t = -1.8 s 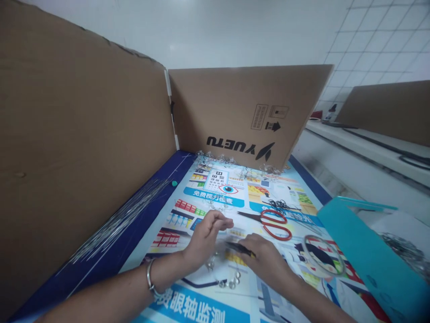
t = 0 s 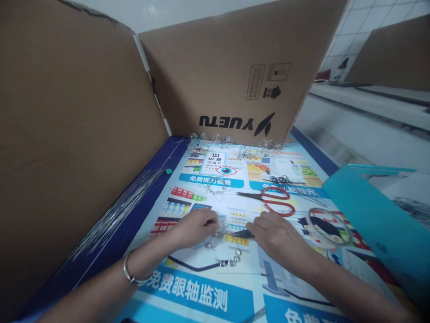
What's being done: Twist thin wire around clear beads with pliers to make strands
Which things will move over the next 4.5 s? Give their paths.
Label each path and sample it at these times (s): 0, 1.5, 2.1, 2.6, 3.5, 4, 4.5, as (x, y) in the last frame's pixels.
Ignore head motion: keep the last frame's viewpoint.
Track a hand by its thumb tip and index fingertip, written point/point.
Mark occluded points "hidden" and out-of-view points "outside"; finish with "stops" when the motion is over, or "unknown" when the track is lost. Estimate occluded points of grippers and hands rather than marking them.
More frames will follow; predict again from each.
black pliers with yellow handles: (246, 234) (253, 228) (256, 219) (245, 229) (242, 236) stops
wire strand with clear beads: (223, 247) (229, 238) (224, 240) (227, 243) (226, 253) (226, 252) (228, 250)
left hand: (217, 225)/(215, 232) (228, 227)/(228, 232) (226, 219)/(222, 228) (231, 224)/(225, 232) (235, 228)/(226, 239) stops
right hand: (256, 229)/(252, 235) (248, 231)/(249, 237) (252, 221)/(250, 220) (255, 227)/(248, 224) (256, 235)/(245, 226) (258, 235)/(245, 225) (255, 231)/(246, 226)

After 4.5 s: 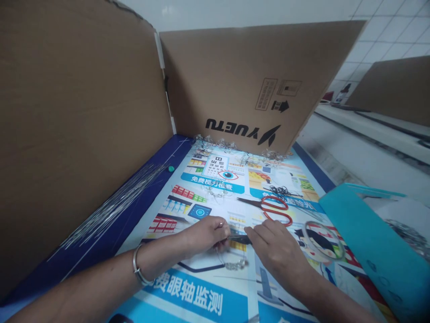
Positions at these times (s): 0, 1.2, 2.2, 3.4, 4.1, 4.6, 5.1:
black pliers with yellow handles: (243, 240) (241, 240) (241, 241) (259, 225) (255, 226) (257, 229) (252, 227)
wire strand with clear beads: (228, 253) (223, 257) (222, 258) (234, 255) (237, 250) (239, 257) (235, 259)
left hand: (239, 230)/(228, 240) (237, 234)/(226, 244) (236, 234)/(226, 244) (236, 232)/(229, 242) (237, 229)/(230, 239) (242, 244)/(240, 245) (245, 248)/(243, 251)
right hand: (256, 237)/(246, 231) (252, 237)/(244, 231) (252, 237)/(245, 237) (249, 229)/(244, 222) (247, 232)/(252, 244) (247, 238)/(250, 243) (243, 236)/(246, 244)

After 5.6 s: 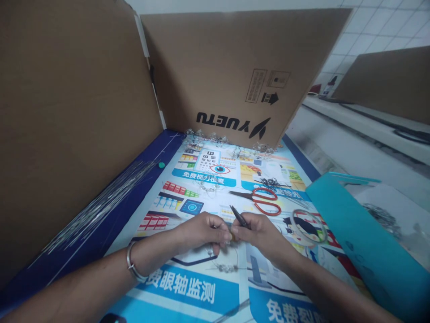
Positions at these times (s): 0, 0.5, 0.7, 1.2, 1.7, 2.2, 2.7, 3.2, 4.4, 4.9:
black pliers with yellow handles: (241, 220) (241, 219) (240, 221) (239, 221) (238, 233) stops
wire strand with clear beads: (225, 252) (224, 251) (222, 251) (218, 241) stops
left hand: (234, 239)/(230, 243) (233, 237)/(225, 236) (233, 228)/(226, 231) (224, 212)/(219, 221) (217, 213)/(219, 220) stops
right hand: (232, 229)/(236, 235) (233, 229)/(237, 234) (232, 230)/(236, 235) (231, 229)/(236, 237) (239, 236)/(238, 240) (238, 237)/(237, 239) (236, 237)/(234, 239) stops

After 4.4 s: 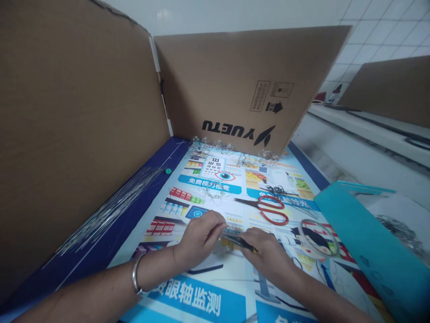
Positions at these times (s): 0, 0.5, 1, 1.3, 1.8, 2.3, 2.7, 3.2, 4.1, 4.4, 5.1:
black pliers with yellow handles: (243, 243) (243, 242) (243, 240) (242, 241) (242, 240) (241, 244) (241, 245) (243, 244) (243, 242) (241, 281) (241, 280)
left hand: (223, 226)/(225, 229) (223, 224)/(225, 228) (223, 228)/(225, 231) (224, 230)/(226, 233) (224, 233)/(230, 235) (223, 234)/(230, 238) (223, 230)/(229, 236) (223, 231)/(227, 235) (223, 225)/(225, 230) (217, 212)/(217, 218) (220, 212)/(218, 220)
right hand: (242, 245)/(237, 248) (240, 244)/(238, 246) (246, 244)/(239, 241) (246, 245)/(239, 240) (247, 246)/(242, 245) (245, 248)/(242, 249) (243, 247)/(237, 248) (245, 246)/(239, 247) (245, 245)/(243, 248) (252, 281)/(252, 281) (258, 281)/(251, 282)

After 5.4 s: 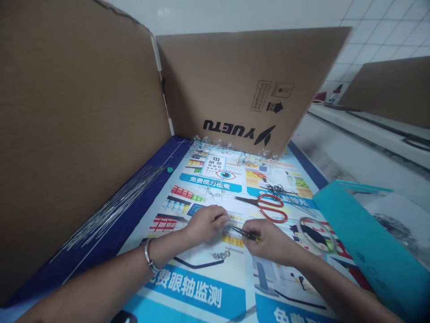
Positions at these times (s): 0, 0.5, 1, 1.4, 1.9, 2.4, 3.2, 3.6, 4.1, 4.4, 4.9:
black pliers with yellow handles: (247, 234) (241, 224) (246, 217) (247, 216) (244, 212) (240, 211) (246, 209) stops
left hand: (227, 218)/(227, 225) (220, 215)/(229, 202) (220, 214)/(219, 218) (220, 212)/(221, 215) (218, 212)/(220, 216) (222, 215)/(220, 217) (223, 214)/(225, 218) (228, 216)/(226, 218) stops
right hand: (248, 240)/(253, 245) (239, 235)/(244, 237) (243, 229)/(243, 231) (243, 222)/(244, 224) (243, 217)/(245, 222) (240, 218)/(242, 221) (238, 217)/(239, 215) stops

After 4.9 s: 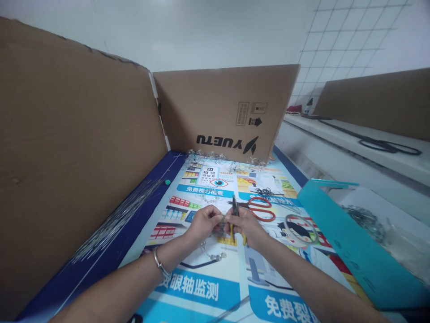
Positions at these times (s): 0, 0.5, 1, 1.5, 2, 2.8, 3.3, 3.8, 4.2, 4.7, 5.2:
black pliers with yellow handles: (235, 210) (236, 209) (234, 211) (234, 210) (232, 218) (231, 219) (230, 221) (229, 221) (229, 221) (232, 229) (234, 227)
left hand: (224, 217)/(220, 219) (225, 218)/(224, 214) (224, 215)/(223, 221) (223, 215)/(221, 222) (214, 205)/(211, 210) (215, 207)/(212, 212) (214, 205)/(212, 211) (215, 206)/(212, 212) (215, 207)/(212, 212) (218, 212)/(219, 217) (217, 213)/(217, 219)
right hand: (226, 217)/(230, 217) (227, 218)/(230, 219) (225, 219)/(229, 220) (225, 217)/(227, 221) (237, 216)/(233, 216) (237, 216)/(232, 213) (237, 216)/(231, 213) (236, 216)/(231, 215) (237, 218)/(230, 215) (231, 234)/(235, 237) (233, 231)/(236, 233)

